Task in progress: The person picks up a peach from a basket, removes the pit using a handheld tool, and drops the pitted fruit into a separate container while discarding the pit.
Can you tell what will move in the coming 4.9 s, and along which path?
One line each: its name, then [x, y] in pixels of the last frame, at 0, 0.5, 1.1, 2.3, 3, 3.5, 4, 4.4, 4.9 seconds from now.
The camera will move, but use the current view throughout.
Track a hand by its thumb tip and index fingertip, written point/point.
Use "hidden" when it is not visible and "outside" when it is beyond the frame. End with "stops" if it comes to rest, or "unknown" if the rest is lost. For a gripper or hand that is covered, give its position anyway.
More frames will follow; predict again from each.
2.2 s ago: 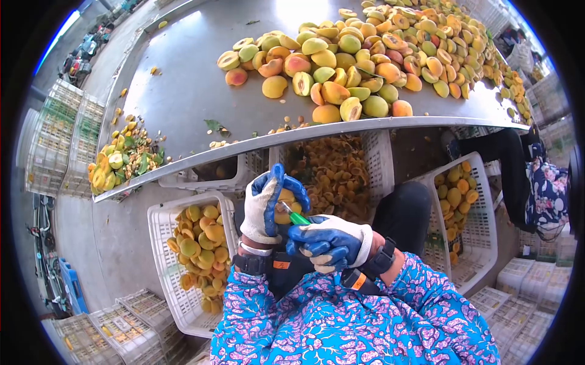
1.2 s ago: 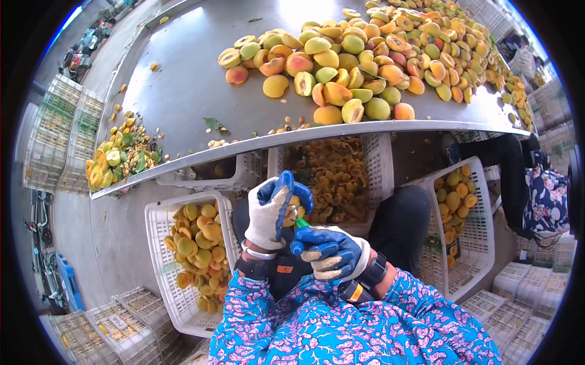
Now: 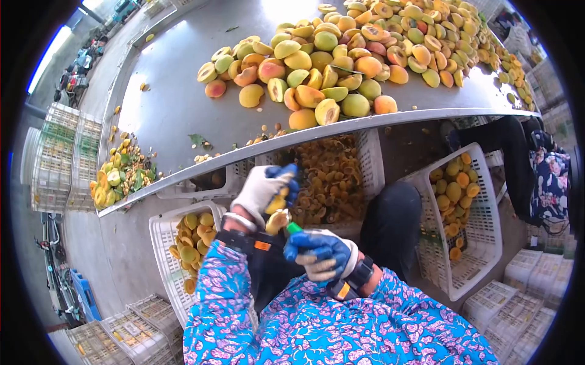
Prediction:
green-handled pitting tool: [293, 229] [319, 206] [317, 211] [261, 211] [273, 208] [268, 203] [276, 205] [281, 229] [277, 232]
yellow peach half: [278, 200] [236, 194] hidden hidden hidden hidden hidden hidden hidden
golden peach half: [251, 95] [251, 95] [254, 93] [250, 196] [264, 191] [260, 186] [273, 189] [275, 214] [275, 220]
left hand: [293, 167]/[294, 182] [222, 167]/[236, 162] [264, 97]/[246, 80] [218, 179]/[249, 176] [237, 166]/[267, 173] [234, 166]/[259, 169] [257, 166]/[272, 174] [269, 181]/[284, 199] [271, 183]/[285, 209]
right hand: [301, 235]/[293, 256] [317, 213]/[325, 210] [315, 217]/[324, 213] [265, 226]/[270, 209] [272, 221]/[281, 211] [268, 215]/[276, 205] [271, 224]/[278, 218] [279, 240]/[280, 250] [282, 239]/[276, 261]

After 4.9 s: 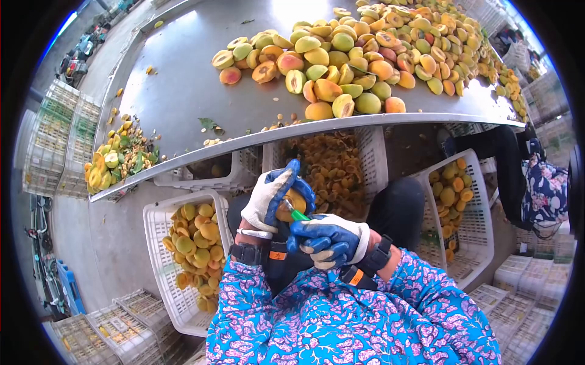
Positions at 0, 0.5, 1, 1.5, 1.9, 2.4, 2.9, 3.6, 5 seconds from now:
green-handled pitting tool: [298, 215] [300, 217] [331, 190] [325, 207] [326, 200] [326, 190] [276, 189] [279, 193] [291, 205]
golden peach half: [292, 205] [292, 207] [284, 180] hidden hidden hidden hidden hidden hidden
red-blushed yellow peach half: [230, 76] [230, 76] [230, 76] [230, 76] [231, 71] [212, 101] [258, 173] [260, 177] [285, 189]
left hand: [296, 165]/[306, 193] [301, 168]/[310, 192] [261, 146]/[289, 154] [171, 193]/[165, 188] [243, 71]/[224, 71] [189, 92]/[216, 82] [223, 154]/[255, 143] [231, 158]/[256, 146] [271, 153]/[297, 173]
right hand: [302, 222]/[296, 245] [305, 224]/[298, 249] [335, 198]/[322, 217] [322, 216]/[328, 208] [322, 207]/[328, 200] [320, 199]/[329, 194] [277, 204]/[287, 190] [279, 208]/[288, 196] [295, 213]/[287, 232]

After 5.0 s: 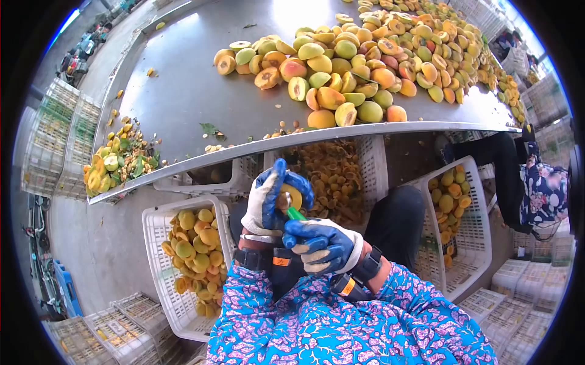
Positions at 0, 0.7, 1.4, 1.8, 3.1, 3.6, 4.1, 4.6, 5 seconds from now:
green-handled pitting tool: [295, 214] [309, 210] [321, 219] [321, 214] [291, 203] [294, 196] [284, 197] [297, 203] [294, 211]
red-blushed yellow peach half: [289, 198] [285, 184] hidden hidden hidden hidden hidden hidden hidden
orange peach half: [267, 78] [267, 78] [267, 78] [270, 74] [278, 186] [280, 179] [275, 180] [290, 186] [285, 193]
left hand: [276, 162]/[301, 182] [265, 154]/[292, 165] [179, 158]/[172, 152] [280, 74]/[261, 72] [249, 162]/[278, 167] [251, 156]/[280, 153] [247, 158]/[276, 159] [275, 155]/[293, 169] [267, 162]/[290, 174]
right hand: [299, 222]/[291, 241] [317, 217]/[307, 239] [321, 221]/[328, 224] [321, 219]/[327, 218] [295, 216]/[303, 206] [291, 208]/[301, 201] [282, 209]/[293, 202] [293, 217]/[299, 213] [284, 223]/[288, 231]

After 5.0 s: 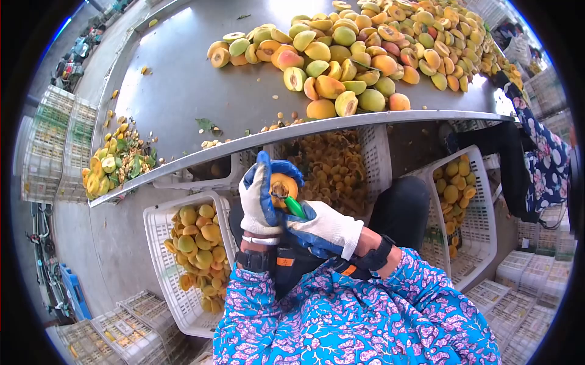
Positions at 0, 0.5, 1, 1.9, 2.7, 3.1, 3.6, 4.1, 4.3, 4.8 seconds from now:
green-handled pitting tool: [294, 207] [298, 214] [298, 214] [329, 196] [319, 201] [318, 187] [280, 199] [278, 204] [286, 202] [289, 209]
orange peach half: [283, 189] [286, 197] [293, 198] [187, 216] hidden hidden hidden hidden hidden hidden
green-yellow peach half: [239, 47] [239, 47] [239, 47] [239, 47] [230, 58] [224, 138] [257, 183] [261, 189] [267, 187] [278, 187]
left hand: [263, 158]/[288, 169] [277, 163]/[297, 179] [287, 160]/[302, 179] [175, 199]/[178, 190] [239, 60]/[238, 48] [190, 127]/[217, 107] [225, 171]/[247, 152] [239, 167]/[254, 157] [250, 164]/[260, 155] [264, 161]/[274, 151]
right hand: [284, 221]/[288, 228] [295, 230]/[291, 242] [303, 221]/[297, 242] [324, 204]/[329, 204] [316, 209]/[325, 205] [311, 199]/[319, 194] [274, 217]/[289, 205] [279, 220]/[292, 209] [291, 217]/[302, 206] [288, 225]/[301, 214]

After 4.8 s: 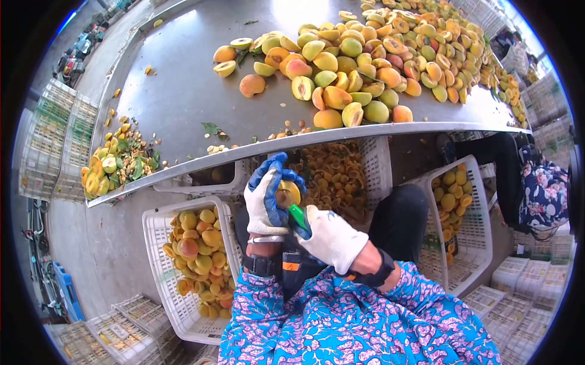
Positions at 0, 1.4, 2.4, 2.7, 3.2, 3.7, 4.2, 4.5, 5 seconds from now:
green-handled pitting tool: [297, 215] [313, 225] [312, 227] [317, 231] [313, 218] [337, 195] [342, 198] [335, 201] [337, 202]
green-yellow peach half: [287, 194] [304, 207] [303, 214] [308, 216] [309, 203] [295, 217] hidden hidden hidden
left hand: [275, 168]/[284, 159] [293, 168]/[313, 183] [297, 172]/[316, 190] [307, 174]/[323, 195] [307, 161]/[320, 184] [316, 170]/[306, 174] [212, 202]/[202, 200] [224, 132]/[204, 120] [250, 78]/[250, 76]
right hand: [296, 232]/[308, 221] [309, 242]/[311, 244] [314, 236]/[310, 255] [316, 243]/[313, 255] [314, 227]/[308, 245] [328, 205]/[328, 212] [335, 208]/[340, 205] [329, 210]/[334, 207] [334, 209]/[341, 204]

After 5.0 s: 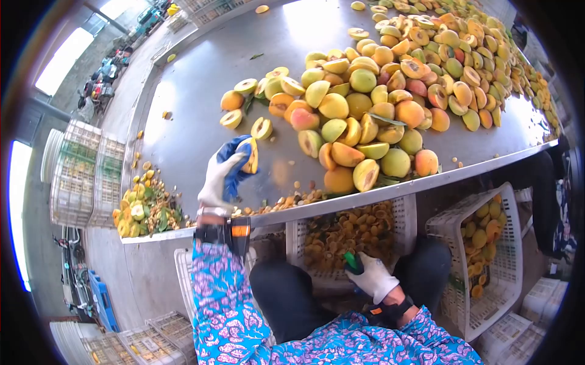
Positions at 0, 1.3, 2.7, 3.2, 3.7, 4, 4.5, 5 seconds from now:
green-handled pitting tool: [351, 261] [298, 279] [305, 303] [302, 299] [309, 300] [304, 300] [302, 297] [303, 294]
pink-orange peach half: [248, 155] [282, 269] [294, 288] [293, 287] [298, 290] [297, 288] [297, 285] [301, 277]
left hand: [244, 150]/[249, 140] [264, 253]/[286, 249] [284, 266]/[307, 269] [283, 264]/[302, 267] [297, 264]/[316, 273] [287, 270]/[306, 269] [287, 266]/[307, 266] [282, 257]/[309, 259]
right hand: [346, 270]/[356, 261] [291, 297]/[294, 286] [305, 314]/[303, 325] [294, 311]/[299, 315] [302, 312]/[307, 316] [298, 313]/[301, 318] [309, 300]/[297, 318] [310, 297]/[302, 316]

